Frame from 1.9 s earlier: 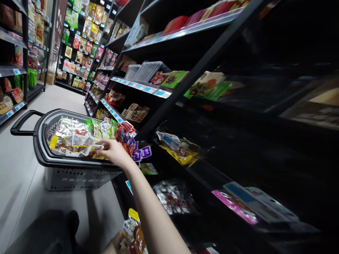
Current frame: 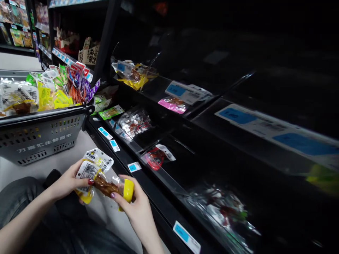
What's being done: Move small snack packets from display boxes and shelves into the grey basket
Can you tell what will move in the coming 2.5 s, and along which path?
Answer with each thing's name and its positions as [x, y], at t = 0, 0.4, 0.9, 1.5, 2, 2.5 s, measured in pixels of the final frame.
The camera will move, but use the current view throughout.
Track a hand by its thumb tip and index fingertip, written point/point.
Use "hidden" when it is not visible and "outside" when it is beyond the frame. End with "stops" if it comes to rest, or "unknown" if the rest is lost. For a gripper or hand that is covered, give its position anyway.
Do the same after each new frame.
yellow-edged clear meat snack packet: [106, 185] [107, 209] [122, 192] [144, 202] [137, 179] [134, 180]
yellow-edged clear meat snack packet: [94, 168] [96, 171] [92, 173] [92, 174] [74, 176] [67, 172]
left hand: [94, 181]/[95, 163] [95, 179]/[99, 163] [93, 170]/[94, 159] [94, 172]/[94, 160] [79, 167]/[86, 168] [70, 168]/[72, 179]
right hand: [115, 189]/[121, 176] [107, 205]/[115, 206] [128, 191]/[129, 195] [146, 190]/[139, 198] [144, 182]/[142, 184] [142, 182]/[138, 183]

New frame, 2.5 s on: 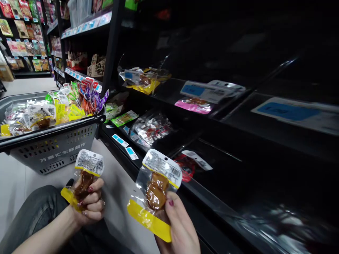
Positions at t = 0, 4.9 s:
left hand: [85, 178]/[88, 189] [142, 69]/[139, 70]

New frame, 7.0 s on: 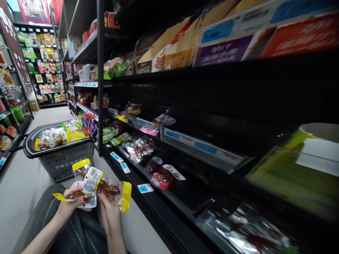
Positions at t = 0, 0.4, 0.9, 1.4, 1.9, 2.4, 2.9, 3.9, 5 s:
yellow-edged clear meat snack packet: [109, 189] [91, 190] [98, 201] [126, 207] [116, 205] [109, 191] [102, 198] [98, 192] [82, 199]
yellow-edged clear meat snack packet: [74, 195] [64, 181] [60, 187] [65, 193] [66, 194] [72, 192] [74, 196] [84, 187] [78, 182]
yellow-edged clear meat snack packet: [83, 174] [74, 167] [73, 179] [78, 186] [78, 187] [81, 195] [74, 168] [79, 163] [79, 166]
left hand: [88, 198]/[88, 190] [74, 187]/[72, 186] [75, 193]/[74, 192] [77, 202]/[76, 200] [78, 201]/[78, 200] [81, 200]/[79, 200] [79, 192]/[79, 178] [80, 191]/[79, 169] [74, 178]/[80, 180]
right hand: [100, 189]/[104, 181] [112, 192]/[109, 182] [95, 204]/[93, 193] [125, 195]/[116, 194] [117, 198]/[113, 194] [110, 190]/[108, 183] [103, 192]/[101, 186] [92, 192]/[95, 186] [85, 202]/[79, 197]

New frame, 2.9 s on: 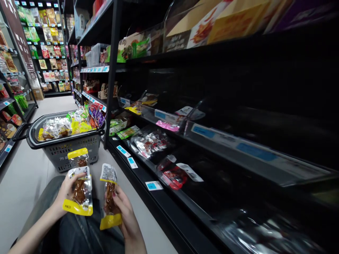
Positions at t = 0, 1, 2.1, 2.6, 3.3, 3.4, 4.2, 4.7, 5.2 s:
yellow-edged clear meat snack packet: [110, 197] [105, 189] [87, 196] [105, 201] [114, 197] [114, 197] [95, 199] [83, 204] [78, 198]
yellow-edged clear meat snack packet: [79, 191] [89, 182] [83, 177] [83, 184] [85, 193] [85, 193] [83, 191] [91, 205] [88, 199]
yellow-edged clear meat snack packet: [79, 162] [84, 157] [84, 160] [87, 160] [92, 167] [92, 168] [94, 168] [96, 177] [125, 186]
left hand: [84, 188]/[85, 173] [85, 186]/[84, 164] [79, 173]/[85, 175] [78, 179]/[82, 173] [77, 186]/[84, 176] [78, 186]/[84, 178] [86, 191]/[91, 185] [86, 193]/[90, 184] [80, 186]/[86, 180]
right hand: [112, 191]/[109, 183] [99, 190]/[102, 183] [91, 199]/[85, 194] [106, 201]/[101, 197] [117, 195]/[111, 193] [117, 194]/[111, 192] [96, 196]/[94, 188] [100, 191]/[102, 184] [121, 185]/[124, 182]

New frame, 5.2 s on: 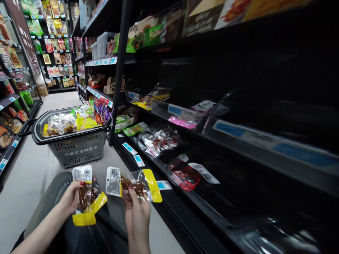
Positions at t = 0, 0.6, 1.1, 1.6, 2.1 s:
yellow-edged clear meat snack packet: [83, 196] [89, 199] [90, 187] [89, 183] [87, 184]
yellow-edged clear meat snack packet: [133, 186] [139, 192] [116, 188] [100, 191] [96, 191]
left hand: [85, 184]/[91, 178] [91, 184]/[92, 181] [88, 177]/[87, 171] [87, 177]/[85, 171] [92, 176]/[82, 165]
right hand: [130, 185]/[132, 181] [134, 187]/[142, 184] [110, 185]/[116, 182] [90, 190]/[102, 181] [103, 188]/[106, 178]

